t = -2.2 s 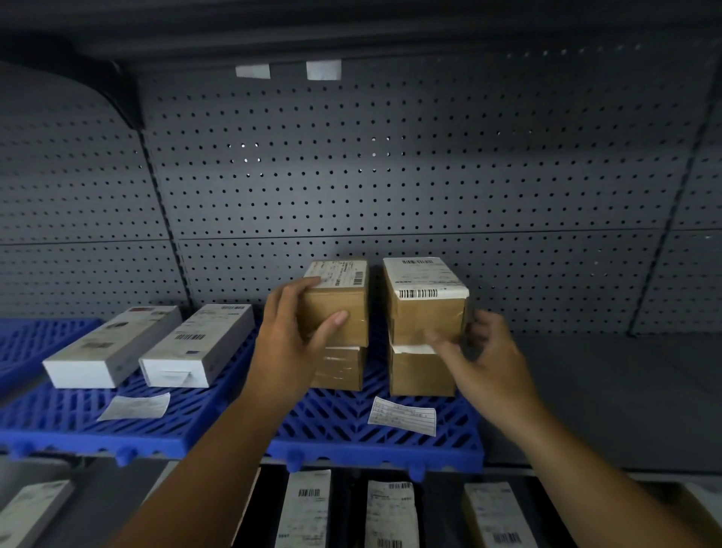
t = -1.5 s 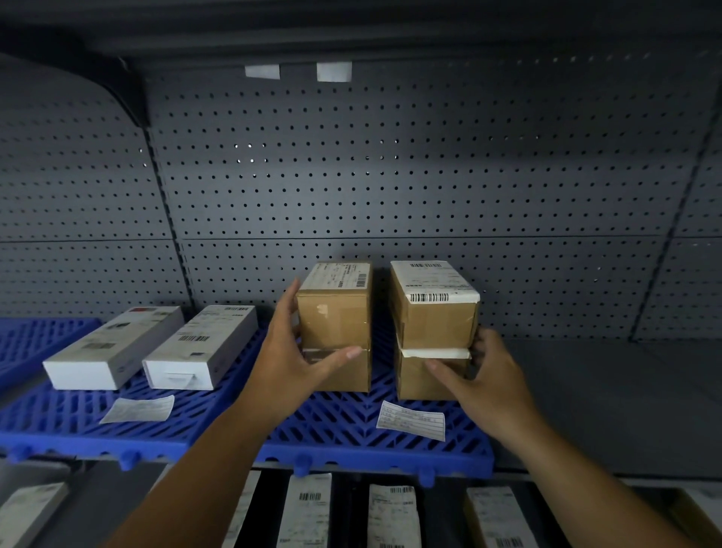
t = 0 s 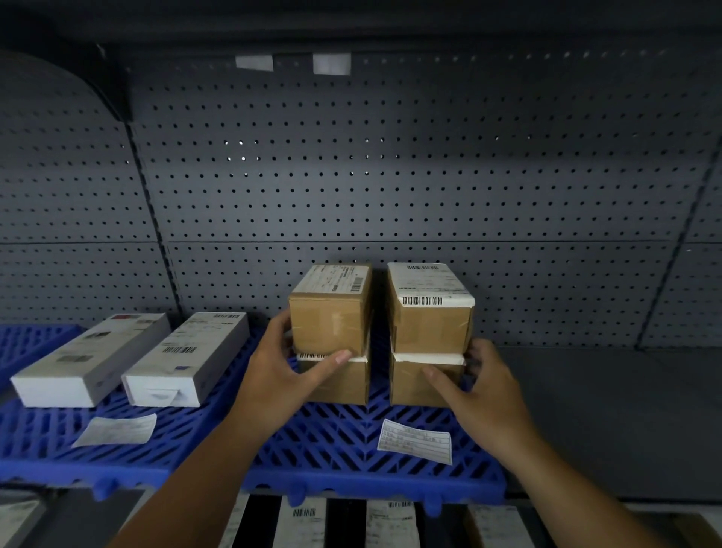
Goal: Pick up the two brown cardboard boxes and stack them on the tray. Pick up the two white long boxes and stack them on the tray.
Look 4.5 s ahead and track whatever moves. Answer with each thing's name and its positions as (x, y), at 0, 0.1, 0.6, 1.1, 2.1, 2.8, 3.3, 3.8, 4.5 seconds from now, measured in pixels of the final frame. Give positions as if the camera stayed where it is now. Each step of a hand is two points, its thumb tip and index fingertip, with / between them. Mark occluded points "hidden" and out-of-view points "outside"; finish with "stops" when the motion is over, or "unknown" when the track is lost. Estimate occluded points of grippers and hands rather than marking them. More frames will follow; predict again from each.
brown cardboard box with white label: (335, 380) (335, 380) (329, 377) (338, 361) stops
long white box with barcode label: (16, 522) (16, 522) (16, 522) (16, 522) (16, 522) (16, 522) (16, 522) (16, 522) outside
left hand: (344, 359)/(307, 306) (348, 364)/(307, 307) (337, 377)/(288, 314) (311, 392)/(262, 332) outside outside outside outside outside
right hand: (427, 368)/(451, 342) (426, 367)/(449, 341) (430, 374)/(449, 340) (440, 383)/(468, 340) outside outside outside/(28, 511) outside outside

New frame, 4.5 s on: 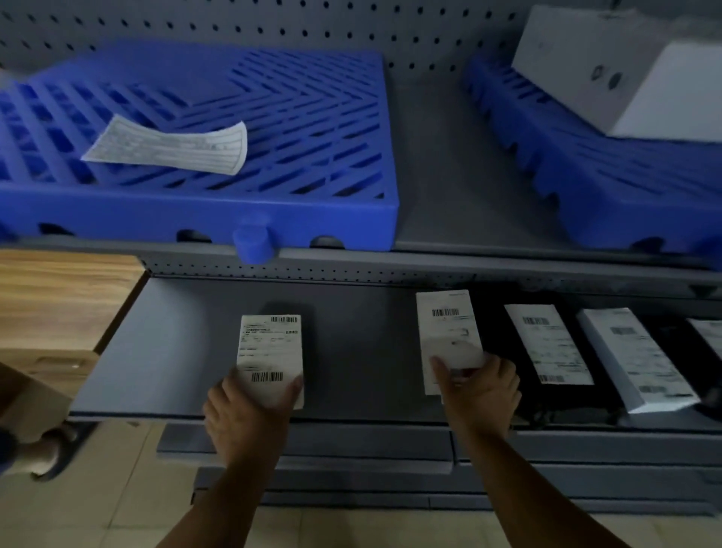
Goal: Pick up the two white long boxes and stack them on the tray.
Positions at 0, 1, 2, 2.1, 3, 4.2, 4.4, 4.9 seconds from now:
long white box with barcode label: (271, 359) (343, 390) outside outside hidden outside outside outside
long white box with red mark and hang tab: (449, 340) (525, 385) outside outside hidden outside outside outside
left hand: (307, 389)/(244, 370) (336, 438)/(313, 409) outside outside unknown
right hand: (432, 366)/(481, 364) (549, 399)/(555, 398) outside outside unknown

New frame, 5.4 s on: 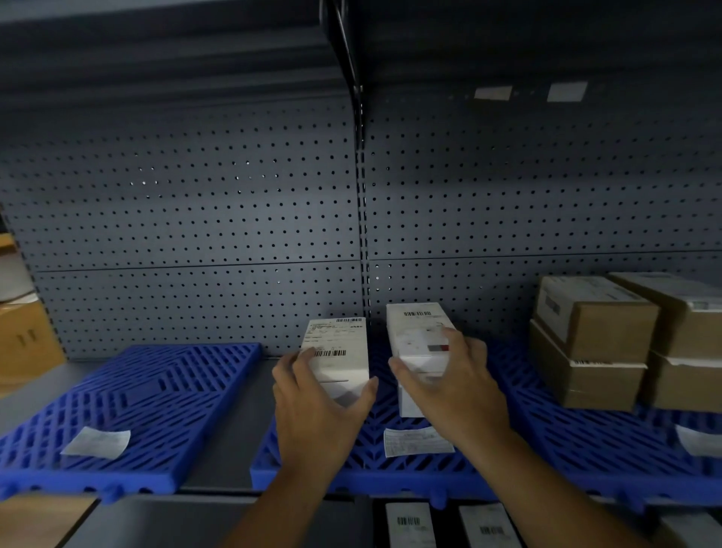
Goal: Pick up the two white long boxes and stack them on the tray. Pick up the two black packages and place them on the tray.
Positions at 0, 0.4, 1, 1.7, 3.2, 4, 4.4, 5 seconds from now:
black package with white label: (410, 527) (410, 527) (410, 527) (410, 527) (410, 527) outside outside outside
left hand: (379, 387)/(314, 351) (374, 390)/(312, 349) (369, 392)/(307, 351) (399, 386)/(345, 334) outside outside outside outside
right hand: (391, 365)/(439, 331) (394, 378)/(442, 334) (395, 387)/(443, 338) (444, 386)/(492, 348) outside outside outside outside

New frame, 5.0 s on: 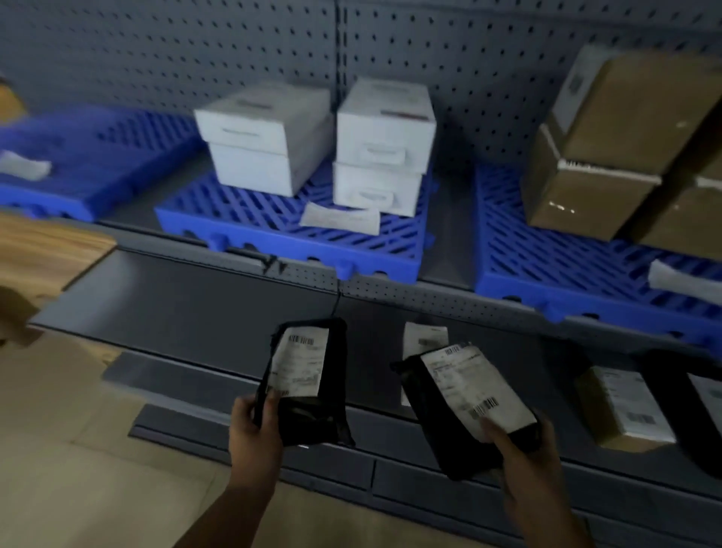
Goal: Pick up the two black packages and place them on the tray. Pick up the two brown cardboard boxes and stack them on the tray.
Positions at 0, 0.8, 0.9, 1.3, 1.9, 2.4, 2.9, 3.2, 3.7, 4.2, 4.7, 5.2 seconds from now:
black package with white label: (305, 379) outside outside outside outside outside (8, 101) (10, 108) (8, 109) (19, 110) (19, 110) hidden
black package with white label: (468, 407) (245, 435) (181, 455) (2, 420) outside (64, 61) (92, 104) (70, 102) (52, 97) (7, 85) outside hidden
left hand: (267, 396)/(268, 410) outside outside outside outside outside outside outside outside outside (39, 127)/(92, 118) (346, 447)/(398, 413)
right hand: (478, 425)/(510, 406) (268, 440)/(280, 412) (214, 454)/(231, 421) (4, 432)/(48, 409) outside/(39, 127) (76, 45)/(102, 75) (111, 105)/(152, 127) (104, 115)/(119, 133) (106, 119)/(108, 128) (66, 92)/(111, 98) (86, 158)/(133, 132) (380, 453)/(424, 433)

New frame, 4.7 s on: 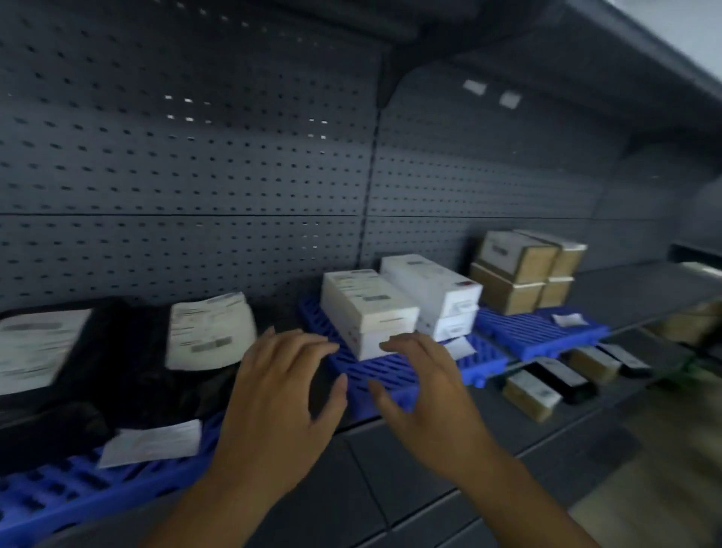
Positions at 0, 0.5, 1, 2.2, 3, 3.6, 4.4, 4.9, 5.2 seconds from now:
brown cardboard box with white label: (531, 394) (531, 394) (531, 394) (531, 394) (531, 394) (539, 392) (567, 395) (632, 438) (702, 514)
brown cardboard box with white label: (593, 363) (593, 363) (593, 363) (593, 363) (593, 363) (591, 357) (620, 357) (585, 379) (598, 420)
left hand: (346, 374)/(337, 350) (625, 443)/(614, 420) (693, 416)/(658, 395) (655, 376)/(619, 373) (575, 389)/(550, 387) (561, 387)/(536, 400) (582, 394)/(569, 399) (653, 440)/(642, 446) outside
right hand: (374, 381)/(382, 348) (628, 438)/(626, 421) outside (692, 379)/(686, 369) (613, 365)/(616, 363) (601, 366)/(605, 359) (631, 350)/(619, 357) (598, 374)/(589, 387) (616, 419)/(608, 422)

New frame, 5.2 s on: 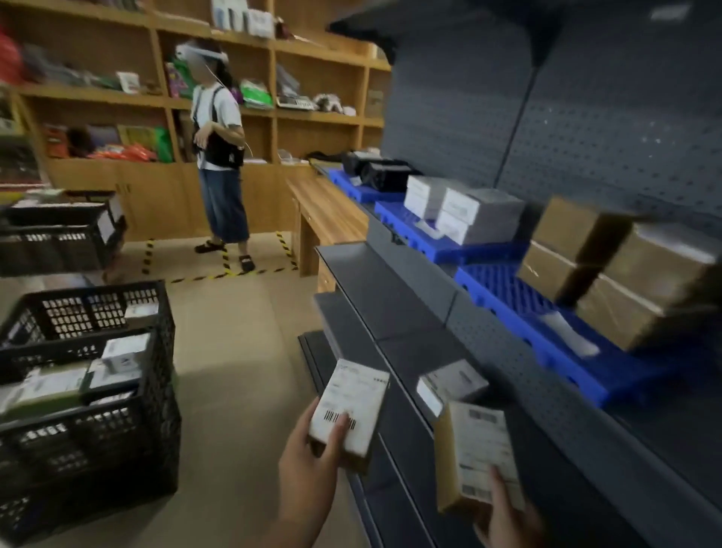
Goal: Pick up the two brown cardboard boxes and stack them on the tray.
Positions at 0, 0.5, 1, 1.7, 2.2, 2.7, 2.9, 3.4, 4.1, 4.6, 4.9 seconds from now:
brown cardboard box with white label: (349, 412) (288, 293) (361, 154) (584, 149) (614, 161) (601, 176) (594, 167) (588, 160) (602, 168) stops
brown cardboard box with white label: (477, 459) (370, 302) (449, 155) outside outside (706, 207) (703, 205) (689, 186) (701, 194) (706, 196) (708, 197)
left hand: (345, 420)/(330, 402) (278, 278)/(273, 280) (357, 135)/(350, 163) (589, 120)/(559, 154) (621, 127)/(594, 162) (613, 131)/(575, 163) (609, 148)/(566, 141) (611, 203)/(570, 127) (621, 207)/(586, 136) (620, 218)/(589, 140) (623, 214)/(590, 139)
right hand: (479, 465)/(483, 481) (378, 289)/(374, 308) (467, 125)/(469, 168) outside outside outside outside (624, 205)/outside (623, 213)/outside (626, 219)/outside (628, 220)/outside

